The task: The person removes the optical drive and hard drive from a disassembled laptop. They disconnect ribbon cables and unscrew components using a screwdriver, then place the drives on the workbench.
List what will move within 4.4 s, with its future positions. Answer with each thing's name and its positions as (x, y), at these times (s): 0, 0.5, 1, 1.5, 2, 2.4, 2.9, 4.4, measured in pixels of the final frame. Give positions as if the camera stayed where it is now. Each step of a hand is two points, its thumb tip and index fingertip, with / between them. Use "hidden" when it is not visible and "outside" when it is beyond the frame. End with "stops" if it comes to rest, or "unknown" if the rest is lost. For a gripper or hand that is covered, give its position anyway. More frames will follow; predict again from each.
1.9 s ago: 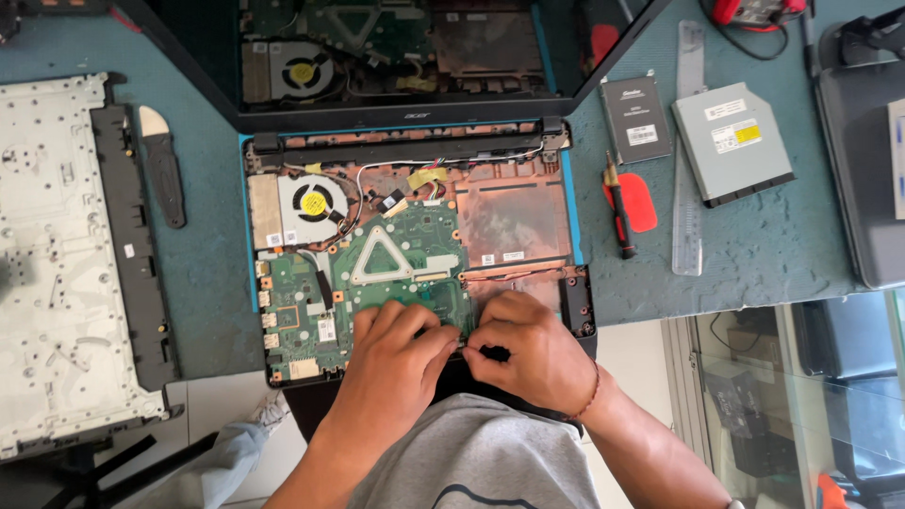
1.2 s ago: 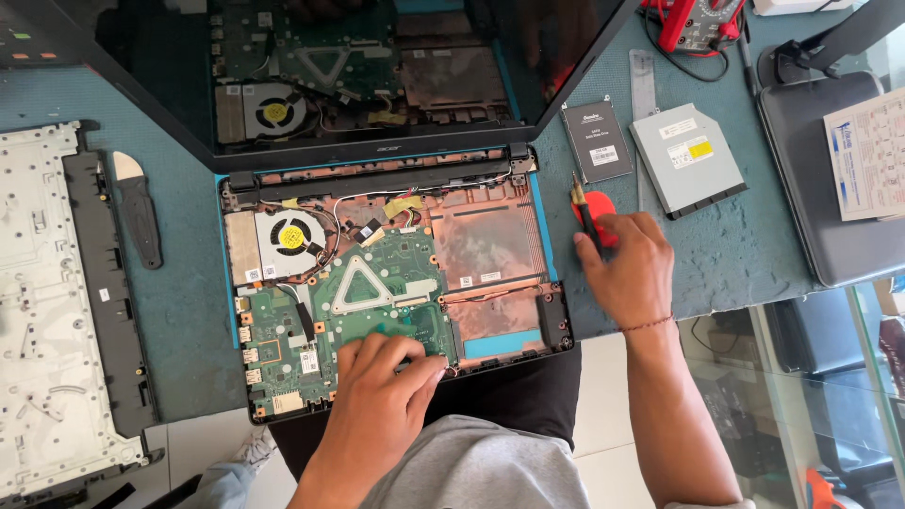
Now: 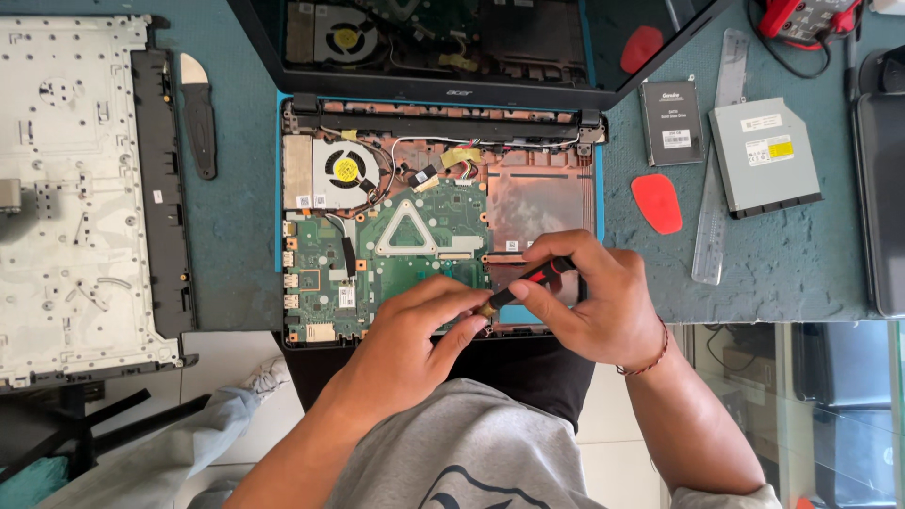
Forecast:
black and red screwdriver: (525, 287) (505, 297) (502, 299) (501, 305) hidden hidden hidden hidden
left hand: (479, 316)/(493, 298) (474, 325)/(487, 316) (470, 325)/(476, 317) (469, 326)/(477, 316) (472, 335)/(478, 320) (461, 333)/(472, 312) (460, 343)/(470, 327) (468, 350)/(472, 319)
right hand: (519, 279)/(531, 257) (488, 293)/(483, 261) (482, 309)/(481, 274) (484, 312)/(481, 279) (476, 339)/(510, 334) (474, 331)/(501, 337) (469, 343)/(491, 347) (491, 350)/(494, 357)

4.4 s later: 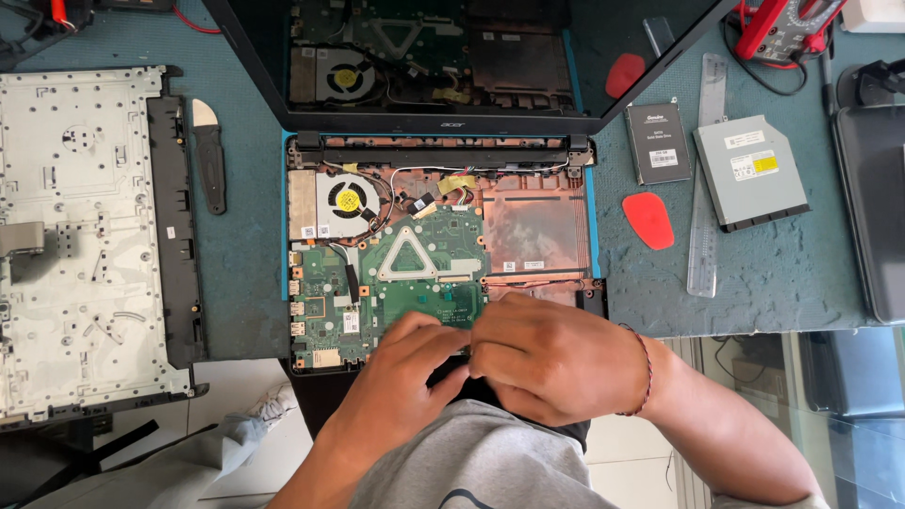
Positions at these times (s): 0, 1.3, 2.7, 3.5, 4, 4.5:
left hand: (468, 369)/(470, 339) (461, 359)/(447, 349) (455, 359)/(457, 357) (454, 358)/(454, 360) stops
right hand: (486, 369)/(490, 376) (469, 356)/(496, 367) (460, 356)/(499, 360) (474, 360)/(461, 363) (480, 361)/(466, 368) (464, 360)/(473, 363)

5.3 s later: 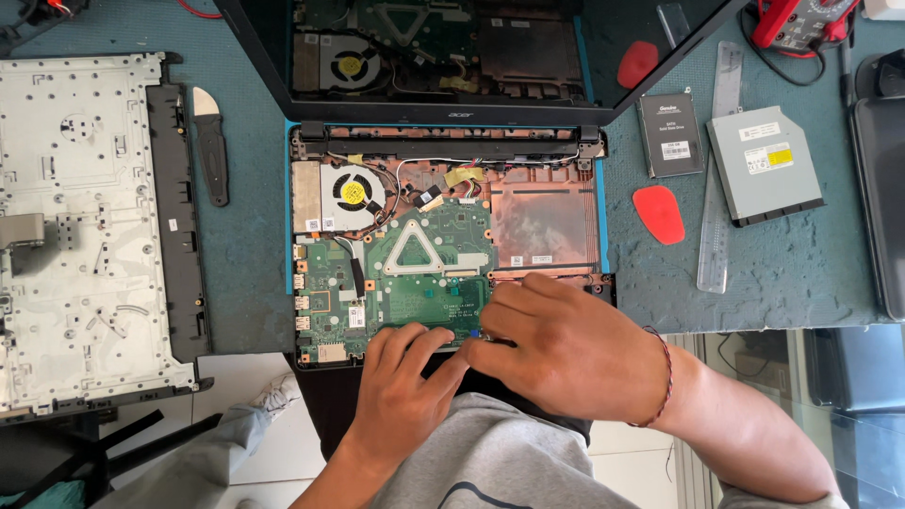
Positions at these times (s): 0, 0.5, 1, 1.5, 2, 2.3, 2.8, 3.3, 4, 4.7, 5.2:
left hand: (459, 353)/(461, 360) (456, 352)/(465, 355) (457, 352)/(466, 353) (453, 350)/(471, 343) (458, 353)/(466, 347) (455, 351)/(473, 341) (475, 362)/(464, 351) (471, 355)/(456, 354) (468, 353)/(462, 351) (467, 350)/(463, 350) (476, 322)/(473, 310)
right hand: (476, 345)/(482, 352) (471, 344)/(487, 349) (476, 348)/(478, 358) (473, 350)/(475, 347) (467, 367)/(481, 348) (473, 355)/(484, 349) (494, 340)/(488, 348) (485, 347)/(496, 342) (496, 351)/(476, 341) (509, 332)/(491, 341) (544, 274)/(546, 287)

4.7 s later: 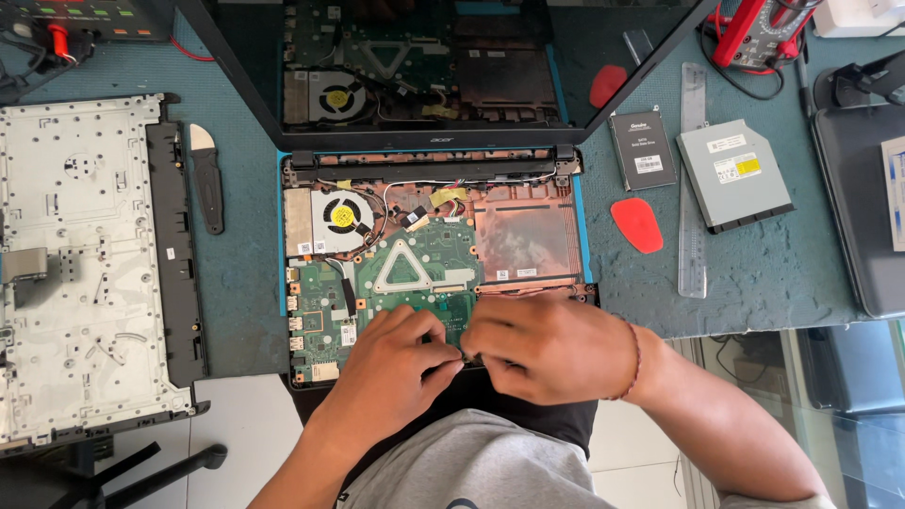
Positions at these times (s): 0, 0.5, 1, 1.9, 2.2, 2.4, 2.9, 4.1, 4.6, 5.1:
black and red screwdriver: hidden (514, 309) (522, 313) (520, 328) (524, 334) (530, 339) (534, 341) hidden hidden (543, 306)
left hand: (456, 364)/(452, 364) (461, 336)/(458, 324) (490, 337)/(483, 324) (475, 340)/(481, 334) (480, 345)/(489, 341) (479, 360)/(492, 344) (498, 365)/(488, 353) (483, 350)/(485, 348) (479, 349)/(482, 348) (494, 304)/(491, 304)
right hand: (491, 344)/(474, 352) (525, 288)/(529, 300) (531, 290)/(531, 305) (530, 316)/(539, 321) (536, 330)/(547, 326) (542, 347)/(556, 338) (547, 350)/(562, 342) (498, 353)/(496, 346) (503, 338)/(500, 342) (601, 253)/(589, 257)

